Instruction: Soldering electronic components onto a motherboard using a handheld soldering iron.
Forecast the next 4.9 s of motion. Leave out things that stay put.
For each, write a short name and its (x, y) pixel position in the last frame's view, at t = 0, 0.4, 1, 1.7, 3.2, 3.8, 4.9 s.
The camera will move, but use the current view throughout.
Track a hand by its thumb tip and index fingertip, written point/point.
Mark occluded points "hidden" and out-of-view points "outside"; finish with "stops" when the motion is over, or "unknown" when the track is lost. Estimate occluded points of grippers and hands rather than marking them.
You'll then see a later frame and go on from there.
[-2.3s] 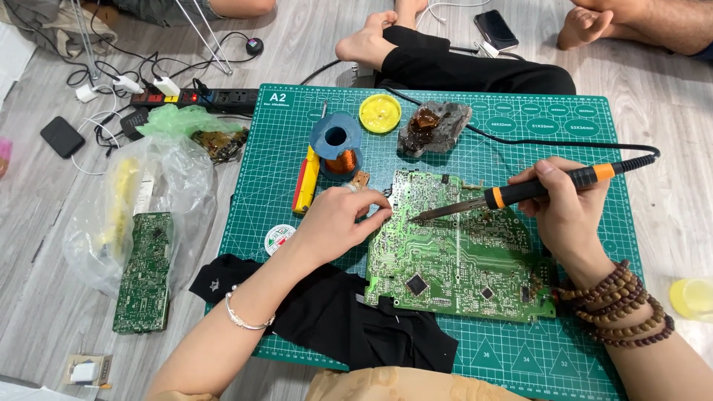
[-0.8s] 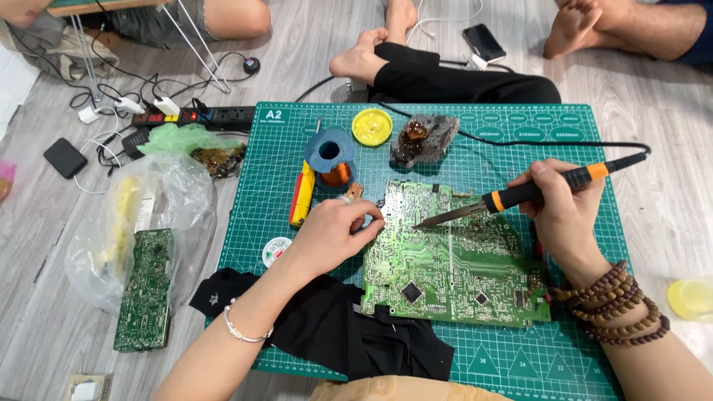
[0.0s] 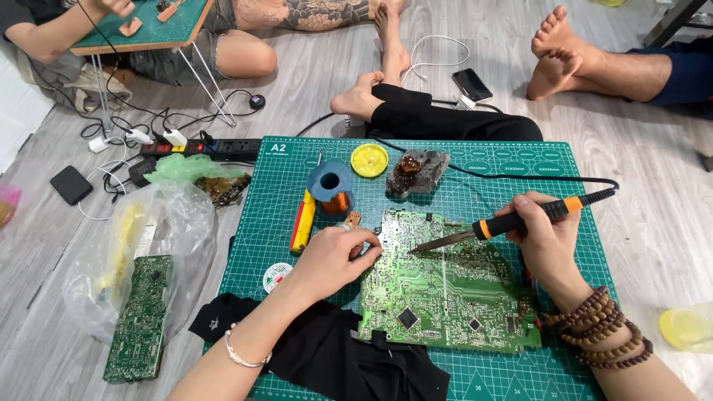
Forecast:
right hand: (522, 200)/(506, 214) (522, 200)/(506, 213) (522, 201)/(506, 213) (521, 201)/(504, 214) (519, 201)/(503, 214) (522, 201)/(506, 214) (506, 207)/(492, 217)

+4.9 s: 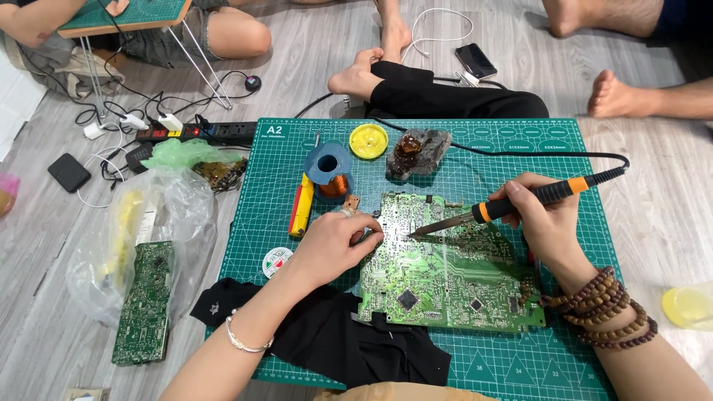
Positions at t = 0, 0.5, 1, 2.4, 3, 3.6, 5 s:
black and orange soldering iron: (506, 206) (504, 208) (502, 206) (500, 208) (506, 205) (503, 201) (506, 189)
left hand: (379, 237)/(376, 234) (378, 236)/(376, 234) (377, 236)/(374, 233) (377, 249)/(373, 246) (378, 238)/(377, 240) (385, 239)/(385, 240) (381, 230)/(381, 220)
right hand: (510, 186)/(496, 198) (509, 187)/(496, 198) (507, 185)/(495, 198) (505, 185)/(493, 199) (514, 183)/(502, 203) (510, 180)/(500, 199) (518, 169)/(500, 182)

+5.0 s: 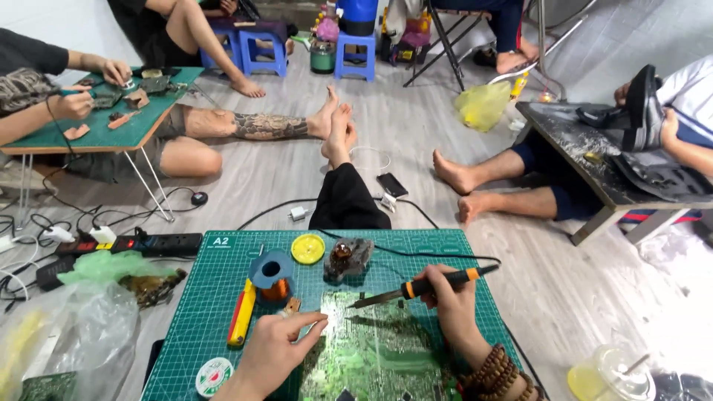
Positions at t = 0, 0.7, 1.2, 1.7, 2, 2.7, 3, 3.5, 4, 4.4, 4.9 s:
black and orange soldering iron: (422, 285) (431, 275) (432, 273) (466, 254) (497, 249) (442, 257) (393, 300) (370, 322) (371, 318) (379, 317) (384, 318)
left hand: (321, 328)/(322, 318) (308, 325)/(308, 325) (315, 336)/(319, 330) (319, 332)/(315, 330) (319, 328)/(319, 326) (324, 323)/(324, 320) (335, 331)/(334, 328) (341, 340)/(340, 338) (342, 344)/(340, 343) (336, 346)/(334, 343) (334, 345)/(331, 342)
right hand: (429, 268)/(418, 280) (440, 258)/(426, 269) (442, 255)/(428, 266) (476, 239)/(471, 209) (513, 234)/(520, 210) (448, 262)/(436, 251) (373, 326)/(368, 310) (357, 353)/(350, 332) (358, 354)/(356, 340) (367, 346)/(367, 333) (367, 351)/(360, 325)

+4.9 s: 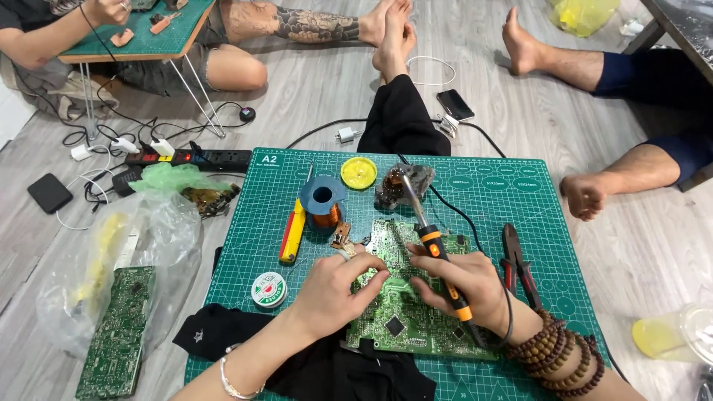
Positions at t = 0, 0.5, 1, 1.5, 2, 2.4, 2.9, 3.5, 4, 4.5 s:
black and orange soldering iron: (439, 254) (448, 247) (510, 214) (526, 227) (513, 233) (511, 234) (515, 234) (519, 230) stops
left hand: (383, 276)/(380, 273) (377, 267)/(380, 269) (371, 265)/(368, 262) (379, 280)/(378, 281) (380, 280)/(383, 281) (378, 279)/(383, 280) (377, 278)/(383, 279) (378, 284)/(375, 281) stops
right hand: (418, 285)/(413, 259) (427, 270)/(420, 263) (529, 204)/(501, 201) (536, 203)/(517, 225) (521, 210)/(508, 232) (520, 214)/(507, 234) (525, 214)/(513, 232) (528, 209)/(510, 225) stops

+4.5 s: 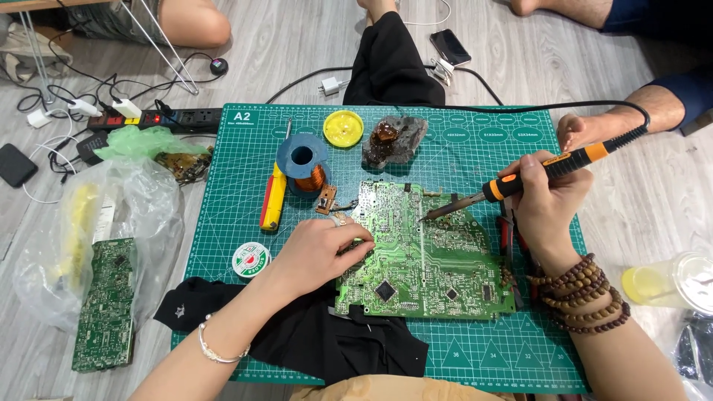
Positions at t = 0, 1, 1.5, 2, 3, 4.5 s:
black and orange soldering iron: (517, 182) (505, 181) (506, 175) (509, 181) (482, 196) (481, 200)
left hand: (367, 246)/(364, 243) (365, 244)/(368, 245) (364, 245)/(367, 246) (356, 223)/(360, 223) (352, 230)/(355, 228) (351, 230)/(357, 229)
right hand: (527, 160)/(510, 178) (502, 172)/(489, 170) (502, 164)/(490, 168) (505, 164)/(491, 175) (478, 183)/(460, 189) (477, 186)/(460, 193)

